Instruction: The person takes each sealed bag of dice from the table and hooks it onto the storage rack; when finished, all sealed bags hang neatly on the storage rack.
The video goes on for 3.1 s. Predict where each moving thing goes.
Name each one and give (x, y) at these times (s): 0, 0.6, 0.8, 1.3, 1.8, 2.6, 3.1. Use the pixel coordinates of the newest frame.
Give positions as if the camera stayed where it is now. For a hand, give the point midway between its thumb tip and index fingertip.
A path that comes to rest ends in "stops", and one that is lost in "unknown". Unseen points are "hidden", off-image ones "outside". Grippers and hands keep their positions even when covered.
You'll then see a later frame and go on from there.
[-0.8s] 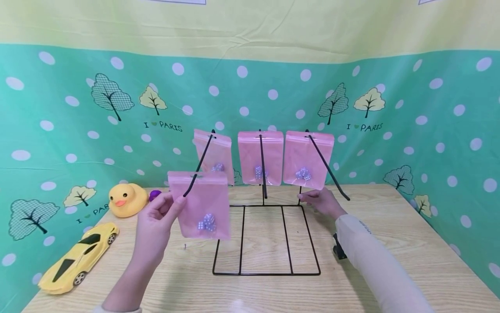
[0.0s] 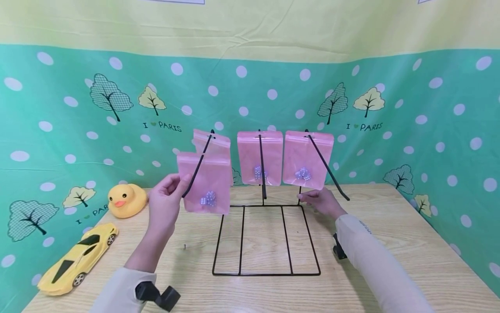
pink sealed bag of dice: (205, 183) (209, 171) (210, 166) (212, 161) stops
left hand: (185, 177) (189, 165) (191, 161) (193, 156) (194, 155) (193, 158) (193, 168)

